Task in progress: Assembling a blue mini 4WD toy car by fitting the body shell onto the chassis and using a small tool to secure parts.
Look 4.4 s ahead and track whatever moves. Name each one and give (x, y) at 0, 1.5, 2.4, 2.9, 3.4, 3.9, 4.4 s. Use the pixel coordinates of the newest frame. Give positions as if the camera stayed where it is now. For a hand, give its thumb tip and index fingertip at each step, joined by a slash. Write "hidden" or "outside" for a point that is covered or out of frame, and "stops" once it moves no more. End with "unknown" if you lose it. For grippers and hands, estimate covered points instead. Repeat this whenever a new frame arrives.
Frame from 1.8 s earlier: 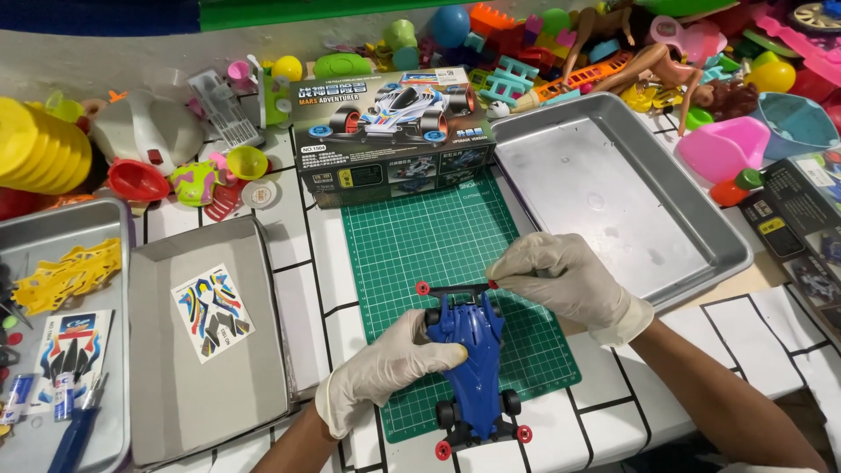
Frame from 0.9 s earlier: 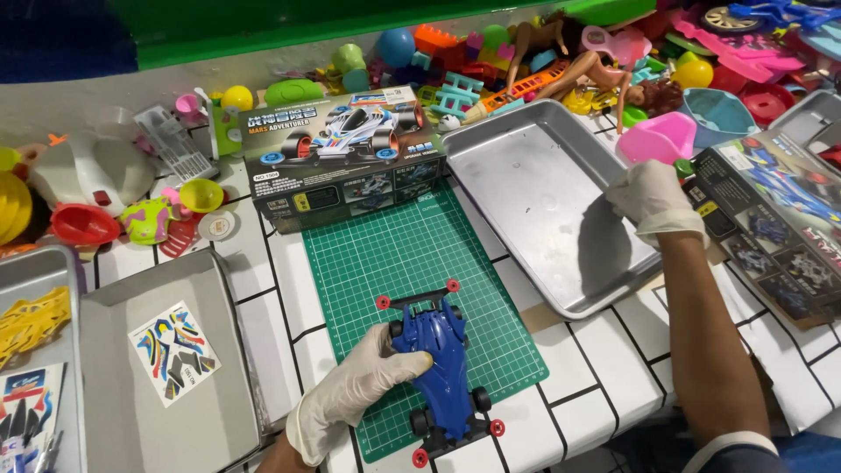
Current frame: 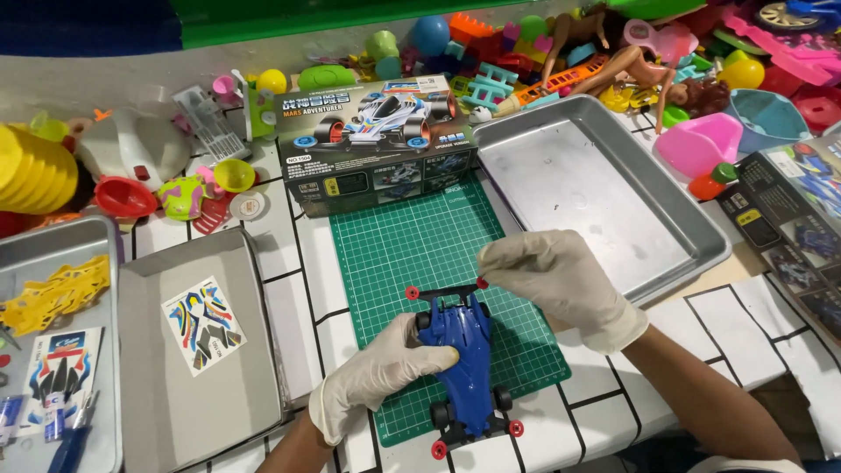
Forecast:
blue mini 4WD toy car: (464, 365) (465, 367) (466, 367) (469, 368) (470, 369) (436, 309) (423, 301)
left hand: (458, 353)/(473, 335) (461, 354)/(469, 342) (461, 355)/(467, 344) (463, 360)/(462, 337) (471, 359)/(457, 357) (425, 306)/(427, 290) (413, 299)/(420, 284)
right hand: (487, 276)/(481, 255) (490, 288)/(481, 275) (494, 286)/(480, 273) (490, 286)/(475, 277) (485, 290)/(477, 270) (601, 137)/(590, 142) (596, 141)/(589, 140)

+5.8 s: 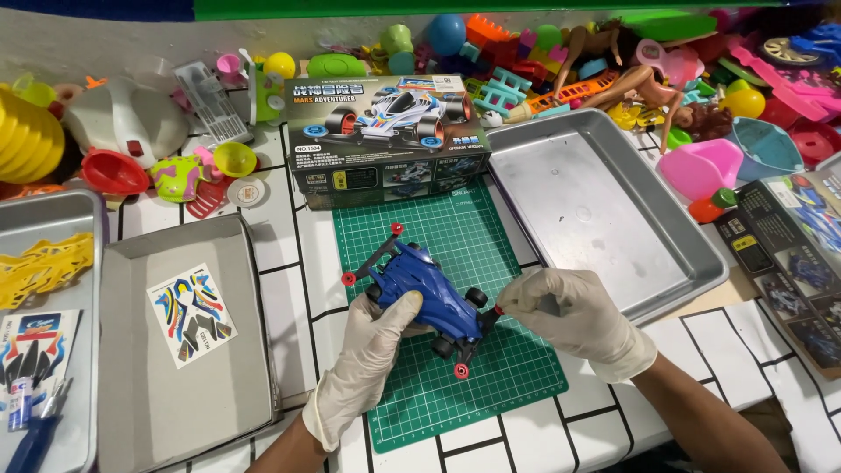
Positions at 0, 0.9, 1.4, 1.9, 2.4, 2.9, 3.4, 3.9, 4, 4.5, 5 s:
blue mini 4WD toy car: (430, 297) (430, 298) (433, 298) (434, 297) (434, 298) (434, 299) (430, 297) (445, 311) (452, 327) (471, 376) (474, 389)
left hand: (418, 294)/(410, 283) (432, 290)/(419, 294) (431, 296)/(425, 287) (427, 299)/(427, 284) (430, 299)/(433, 285) (432, 300)/(434, 283) (432, 301)/(430, 286) (434, 305)/(435, 300) (442, 316)/(450, 309) (460, 364)/(477, 343) (467, 374)/(481, 352)
right hand: (510, 313)/(527, 313) (510, 315)/(521, 312) (512, 317)/(517, 311) (512, 313)/(516, 310) (515, 309)/(518, 316) (512, 310)/(519, 322) (508, 303)/(510, 307) (629, 154)/(617, 158) (619, 153)/(615, 153) (611, 161)/(610, 155) (461, 278)/(457, 261)

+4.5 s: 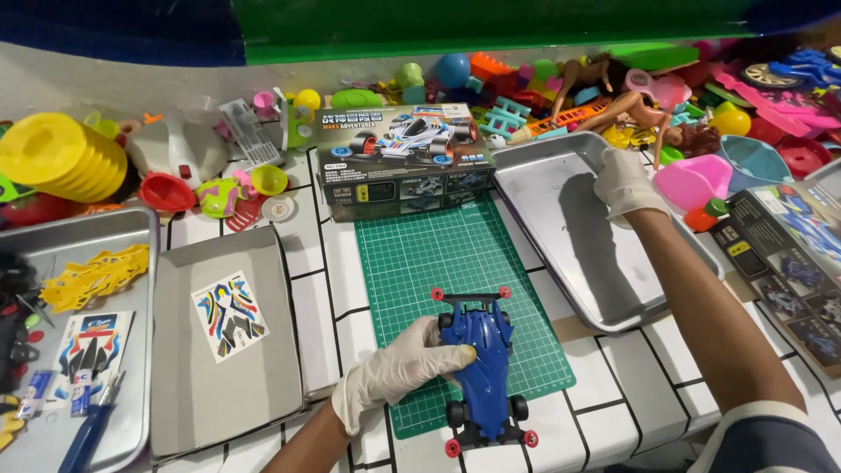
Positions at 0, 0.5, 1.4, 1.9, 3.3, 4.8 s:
left hand: (471, 352)/(487, 339) (478, 360)/(491, 347) (485, 368)/(461, 372) (486, 367)/(483, 377) (489, 369)/(460, 359) (492, 359)/(462, 372)
right hand: (607, 178)/(606, 173) (471, 278)/(467, 263) (460, 307)/(457, 308) (459, 301)/(455, 297) (460, 305)/(461, 305) (457, 299)/(465, 304)

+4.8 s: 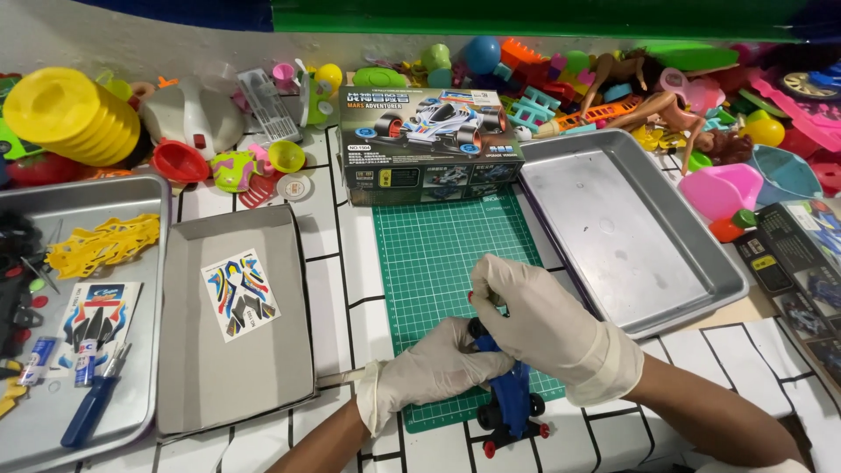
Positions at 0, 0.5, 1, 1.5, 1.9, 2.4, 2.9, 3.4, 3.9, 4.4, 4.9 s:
blue mini 4WD toy car: (510, 374) (481, 319) (466, 294) (463, 288) (460, 281) (444, 270) stops
left hand: (516, 359)/(485, 370) (481, 310)/(479, 300) (460, 293)/(454, 277) (453, 285)/(443, 275) (454, 282)/(441, 272) (453, 277)/(441, 260) (451, 275)/(440, 261) (450, 274)/(436, 256) (451, 276)/(441, 260) stops
right hand: (481, 294)/(490, 301) (605, 157)/(605, 168) (595, 157)/(599, 156) (607, 160)/(593, 159) (611, 158)/(595, 154) (504, 314)/(500, 300) (502, 318)/(500, 306) (507, 325)/(512, 327) (502, 328)/(503, 321) (503, 326)/(500, 319) (505, 328)/(504, 327)

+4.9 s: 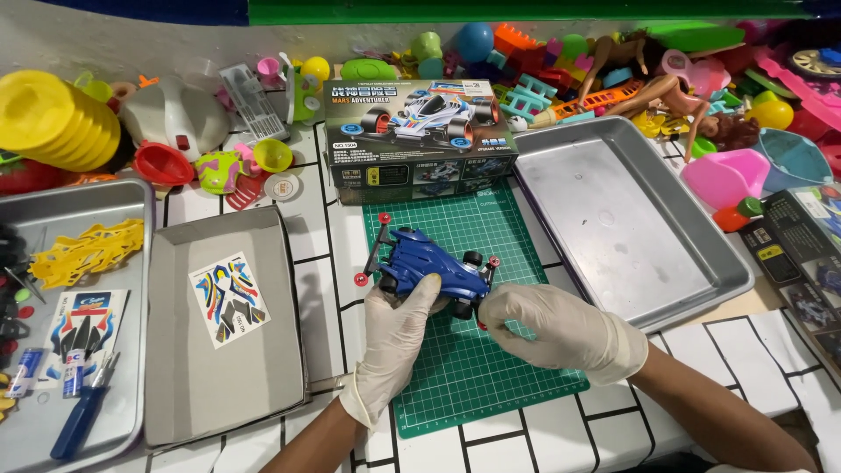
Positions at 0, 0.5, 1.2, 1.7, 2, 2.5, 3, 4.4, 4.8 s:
blue mini 4WD toy car: (432, 269) (432, 269) (430, 265) (432, 266) (421, 266) (417, 263) (418, 263) (476, 296) (474, 294)
left hand: (439, 275)/(431, 262) (436, 275)/(430, 263) (446, 268)/(424, 255) (440, 271)/(417, 255) (428, 274)/(413, 259) (423, 272)/(411, 255) (435, 265)/(406, 248) (471, 290)/(419, 292) (104, 351)/(88, 366)
right hand: (493, 326)/(491, 326) (490, 327)/(485, 327) (489, 320)/(480, 310) (496, 315)/(485, 321) (481, 311)/(480, 316) (473, 314)/(473, 299) (480, 311)/(478, 306) (493, 290)/(502, 271) (516, 273)/(517, 257)

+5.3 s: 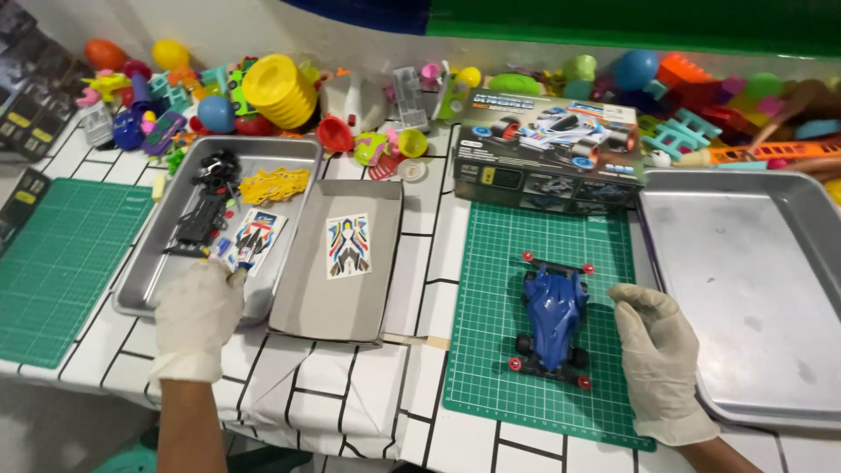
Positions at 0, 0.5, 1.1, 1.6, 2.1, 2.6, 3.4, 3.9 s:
blue-handled screwdriver: (238, 273) (607, 317) (639, 239) (631, 240) (631, 244) (645, 260) (634, 352) (636, 358)
left hand: (248, 272)/(230, 286) (598, 335)/(565, 346) (549, 323)/(565, 290) (552, 322)/(559, 291) (551, 324)/(559, 292) (544, 319)/(553, 301) (531, 308)/(566, 281) (531, 307)/(564, 281)
right hand: (621, 309)/(625, 291) (611, 336)/(595, 323) (620, 253)/(682, 209) (618, 257)/(665, 212) (608, 261)/(667, 213) (624, 274)/(688, 233) (625, 374)/(666, 332) (628, 377)/(668, 346)

